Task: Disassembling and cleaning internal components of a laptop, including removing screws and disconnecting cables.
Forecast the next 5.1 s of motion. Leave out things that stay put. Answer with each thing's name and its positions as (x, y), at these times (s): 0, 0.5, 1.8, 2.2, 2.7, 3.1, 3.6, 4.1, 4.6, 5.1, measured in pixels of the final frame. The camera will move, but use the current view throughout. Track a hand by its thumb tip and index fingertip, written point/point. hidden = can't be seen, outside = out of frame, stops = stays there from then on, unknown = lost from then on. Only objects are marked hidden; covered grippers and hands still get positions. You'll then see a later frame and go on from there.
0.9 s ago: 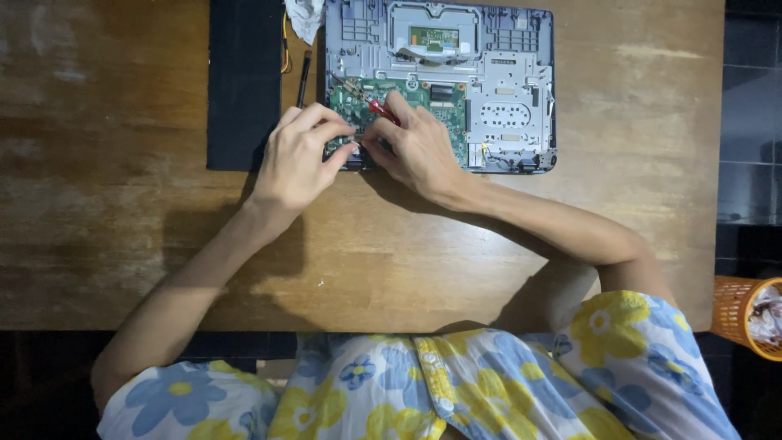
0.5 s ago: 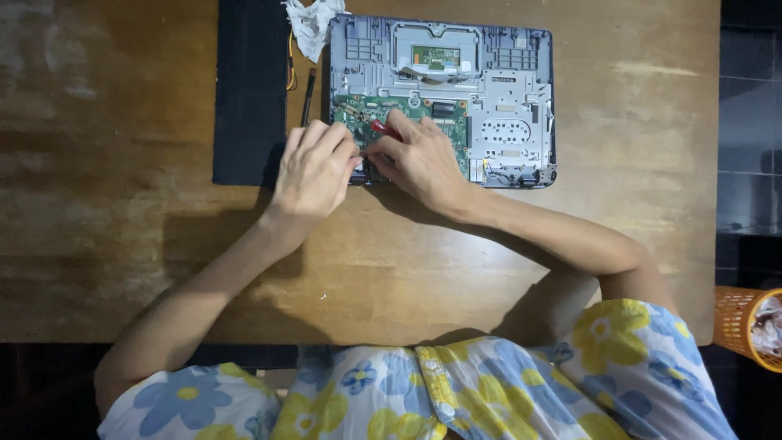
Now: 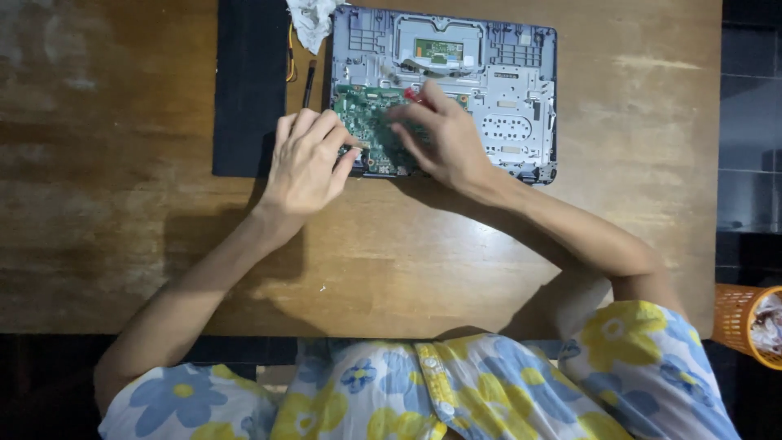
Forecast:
red-handled screwdriver: (417, 99) (420, 113) (402, 115) (404, 113) (403, 114) (398, 113) (395, 116) (395, 129) (408, 103) (408, 103)
left hand: (356, 154)/(350, 148) (364, 146)/(353, 116) (379, 112)/(373, 115) (376, 108)/(376, 108) (382, 101)/(376, 107) (380, 99)/(374, 102) (381, 102)/(377, 106) (383, 123)/(376, 119) (346, 86)/(349, 77) (350, 92)/(351, 80)
right hand: (394, 125)/(391, 121) (420, 114)/(427, 100) (409, 120)/(405, 110) (409, 118)/(406, 103) (407, 120)/(408, 105) (404, 114)/(406, 107) (398, 115)/(405, 107) (402, 131)/(398, 111) (413, 107)/(409, 98) (412, 109)/(411, 100)

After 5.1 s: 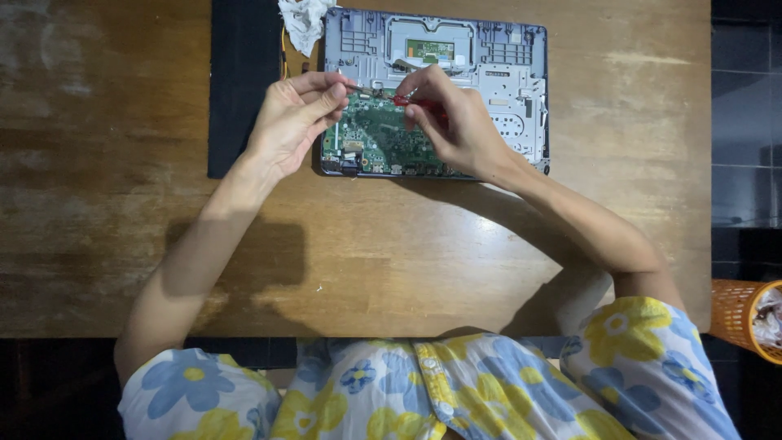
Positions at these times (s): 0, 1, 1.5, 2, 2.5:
red-handled screwdriver: (402, 101) (367, 69) (359, 70) (357, 67) (359, 63)
left hand: (345, 93)/(346, 81) (347, 117)/(341, 111) stops
right hand: (406, 108)/(405, 99) (363, 58)/(374, 63) (366, 55)/(376, 66) (358, 57)/(368, 55) (345, 47)/(369, 45)

